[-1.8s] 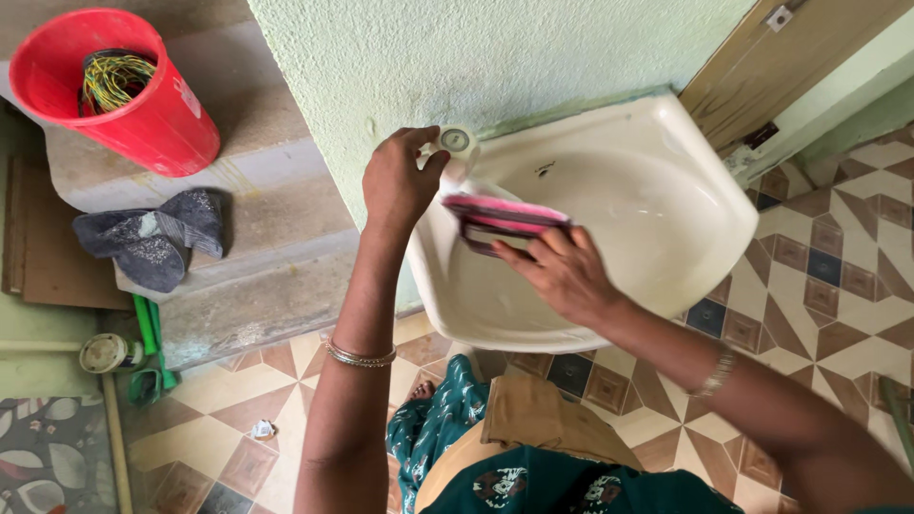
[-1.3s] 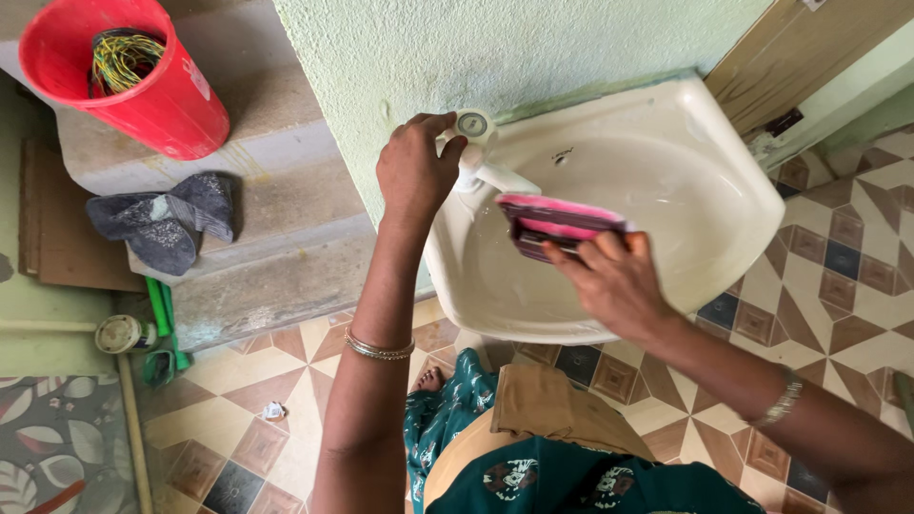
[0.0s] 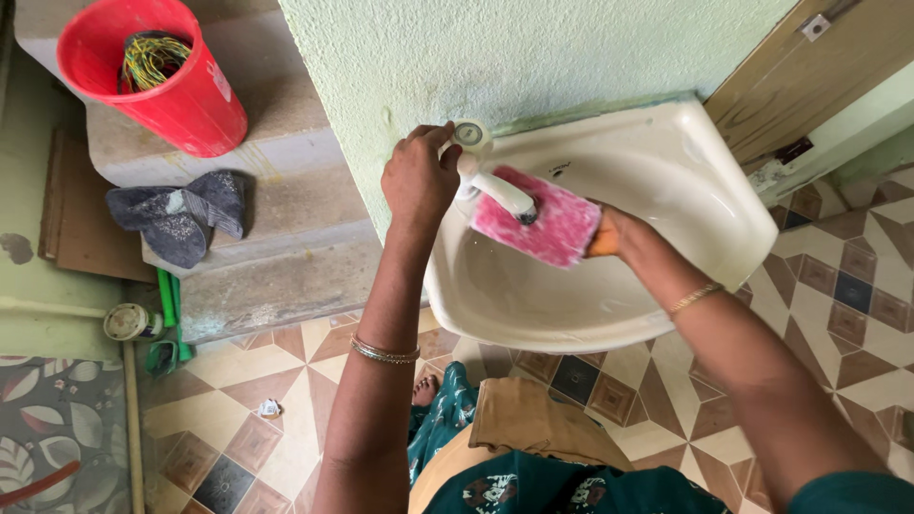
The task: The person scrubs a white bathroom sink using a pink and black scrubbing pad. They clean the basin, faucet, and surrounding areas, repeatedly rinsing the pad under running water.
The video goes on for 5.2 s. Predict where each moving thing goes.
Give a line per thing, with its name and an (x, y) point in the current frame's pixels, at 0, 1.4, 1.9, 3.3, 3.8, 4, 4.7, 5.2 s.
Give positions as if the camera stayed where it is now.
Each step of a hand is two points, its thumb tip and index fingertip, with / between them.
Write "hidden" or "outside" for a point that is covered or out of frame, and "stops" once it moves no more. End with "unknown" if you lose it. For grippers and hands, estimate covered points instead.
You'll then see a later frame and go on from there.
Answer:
pink and black scrubbing pad: (537, 217) (534, 176) (545, 160) (632, 159) (634, 161) (596, 148) (627, 137) (673, 164)
white faucet knob: (467, 138) (471, 135) (471, 131) (465, 132) (472, 117) stops
left hand: (456, 150)/(452, 129) (459, 145)/(456, 122) (458, 142)/(455, 118) (448, 140)/(447, 119) (591, 230)/(594, 198) (599, 243)/(590, 190) (619, 179)/(630, 124) (672, 172)/(676, 132)
right hand: (537, 183)/(505, 199) (560, 190)/(553, 158) (567, 179)/(563, 148) (638, 177)/(649, 159) (653, 179)/(633, 168) (622, 160)/(603, 149) (653, 147)/(643, 114) (691, 172)/(697, 143)

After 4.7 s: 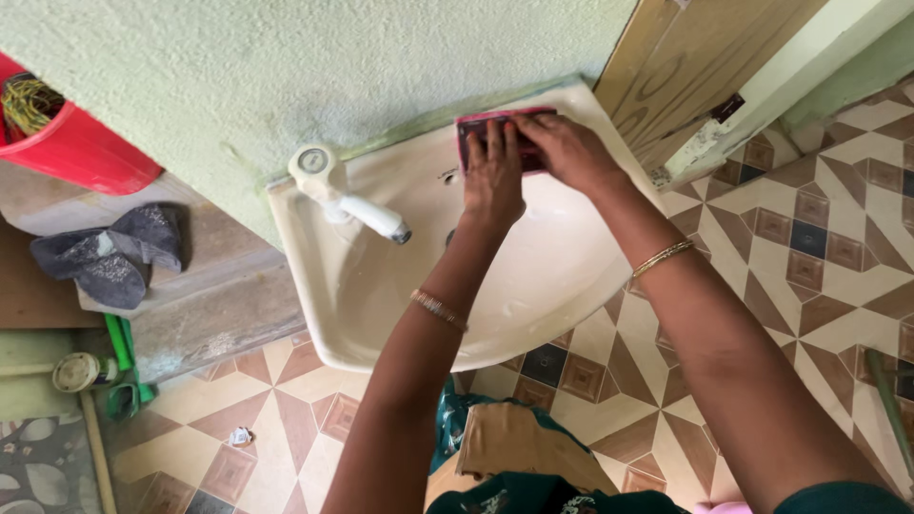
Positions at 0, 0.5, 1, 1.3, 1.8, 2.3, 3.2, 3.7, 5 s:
pink and black scrubbing pad: (507, 141) (560, 161) (589, 113) (617, 169) (619, 200) (598, 250) (402, 313) (392, 320) (289, 219)
left hand: (510, 184)/(509, 126) (564, 168)/(561, 126) (606, 137)/(630, 108) (630, 191)/(655, 160) (616, 214)/(643, 186) (614, 246)/(618, 244) (395, 298)/(405, 293) (392, 315)/(409, 306) (274, 242)/(272, 210)
right hand: (534, 148)/(514, 116) (575, 169)/(577, 138) (615, 148)/(632, 126) (632, 195)/(651, 174) (619, 215)/(638, 201) (601, 261)/(621, 256) (421, 313)/(423, 290) (403, 331)/(414, 305) (265, 256)/(257, 221)

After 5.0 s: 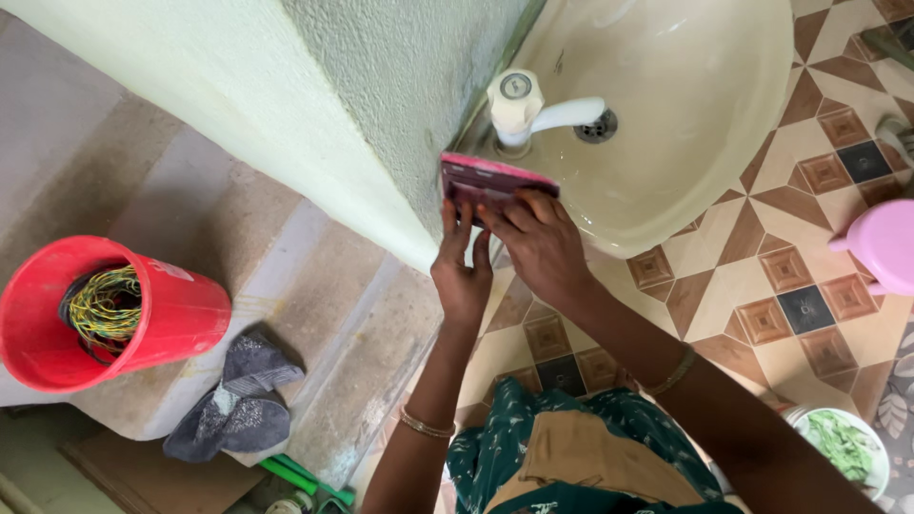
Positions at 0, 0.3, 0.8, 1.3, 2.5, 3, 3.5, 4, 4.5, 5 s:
pink and black scrubbing pad: (497, 188) (485, 209) (504, 203) (590, 230) (648, 227) (647, 229) (610, 224) (588, 234) (583, 225) (545, 198)
left hand: (482, 231)/(466, 201) (487, 252)/(467, 226) (498, 248)/(480, 222) (602, 291)/(582, 241) (696, 302)/(674, 243) (708, 304)/(688, 253) (620, 300)/(599, 252) (554, 261)/(545, 250) (546, 249)/(551, 250) (530, 199)/(529, 171)
right hand: (508, 231)/(483, 205) (498, 250)/(477, 224) (519, 245)/(493, 221) (607, 283)/(600, 241) (674, 262)/(654, 236) (685, 254)/(670, 221) (609, 270)/(620, 227) (580, 280)/(564, 255) (586, 274)/(561, 246) (549, 182)/(543, 151)

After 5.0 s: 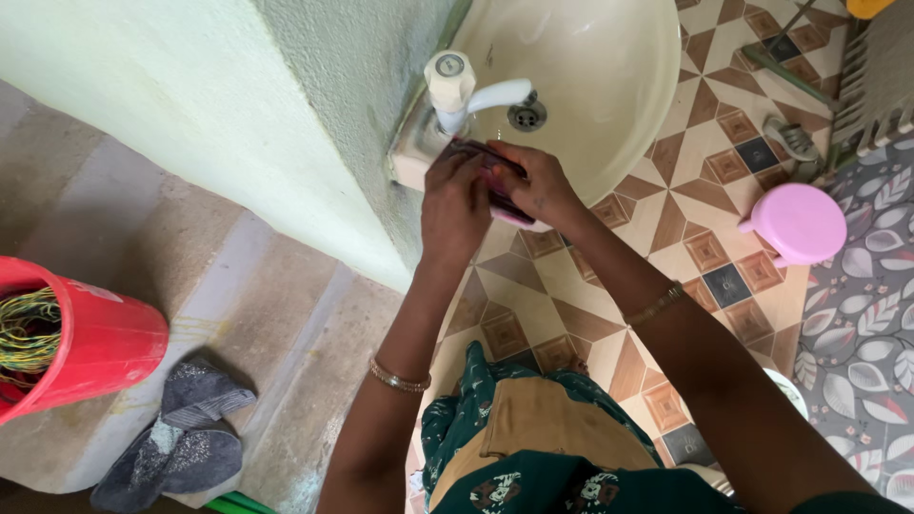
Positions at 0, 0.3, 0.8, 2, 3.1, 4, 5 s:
pink and black scrubbing pad: (494, 183) (497, 183) (531, 203) (595, 172) (663, 61) (631, 0) outside
left hand: (480, 182)/(477, 156) (505, 188)/(494, 147) (528, 207)/(520, 170) (568, 165)/(578, 148) (645, 73)/(643, 53) (630, 17)/outside (575, 2)/outside
right hand: (497, 168)/(490, 140) (519, 171)/(506, 142) (540, 188)/(527, 163) (598, 152)/(569, 141) (652, 55)/(630, 44) outside outside

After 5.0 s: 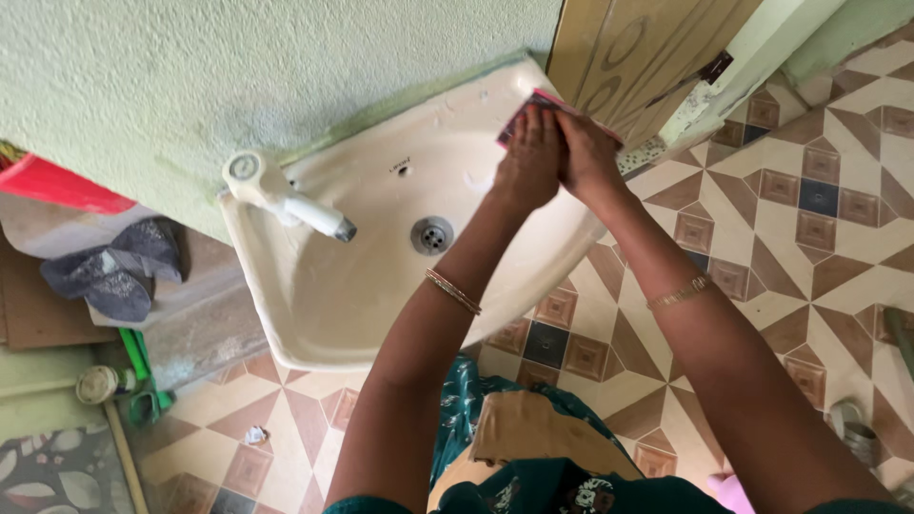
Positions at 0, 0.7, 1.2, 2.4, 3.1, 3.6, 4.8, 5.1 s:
pink and black scrubbing pad: (557, 128) (499, 107) (498, 139) (404, 163) (398, 148) (473, 111) (492, 181) (394, 229)
left hand: (551, 161)/(546, 107) (526, 185)/(499, 116) (516, 185)/(483, 133) (470, 193)/(398, 156) (452, 197)/(393, 153) (523, 159)/(475, 110) (509, 237)/(487, 208) (448, 272)/(423, 254)
right hand: (551, 135)/(552, 109) (529, 120)/(504, 101) (522, 139)/(502, 121) (428, 158)/(394, 143) (438, 157)/(390, 141) (500, 116)/(465, 92) (509, 212)/(485, 195) (433, 246)/(402, 236)

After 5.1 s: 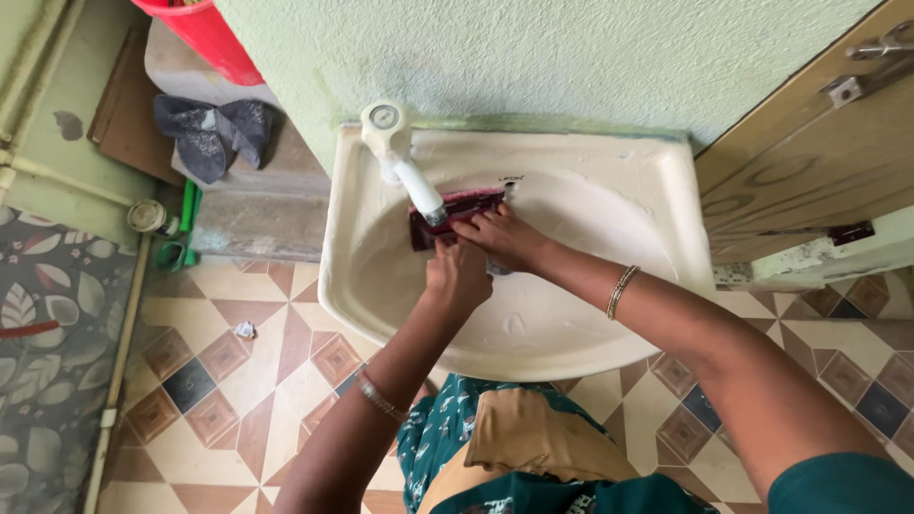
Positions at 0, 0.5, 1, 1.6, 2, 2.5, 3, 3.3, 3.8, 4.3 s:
pink and black scrubbing pad: (457, 216) (560, 262) (491, 308) (429, 258) (417, 252) (448, 254) (477, 275) (543, 283) (451, 213) (464, 190)
left hand: (486, 278)/(471, 250) (543, 282)/(537, 258) (496, 312)/(497, 301) (469, 332)/(453, 296) (466, 341)/(452, 301) (427, 329)/(421, 321) (390, 286)/(391, 295) (332, 253)/(338, 255) (319, 236)/(328, 234) (291, 234)/(311, 213)
right hand: (484, 248)/(461, 225) (553, 268)/(539, 240) (501, 301)/(485, 292) (463, 278)/(435, 248) (452, 269)/(424, 233) (480, 273)/(451, 246) (492, 275)/(473, 245) (539, 281)/(525, 256) (462, 209)/(458, 215) (482, 183)/(477, 182)

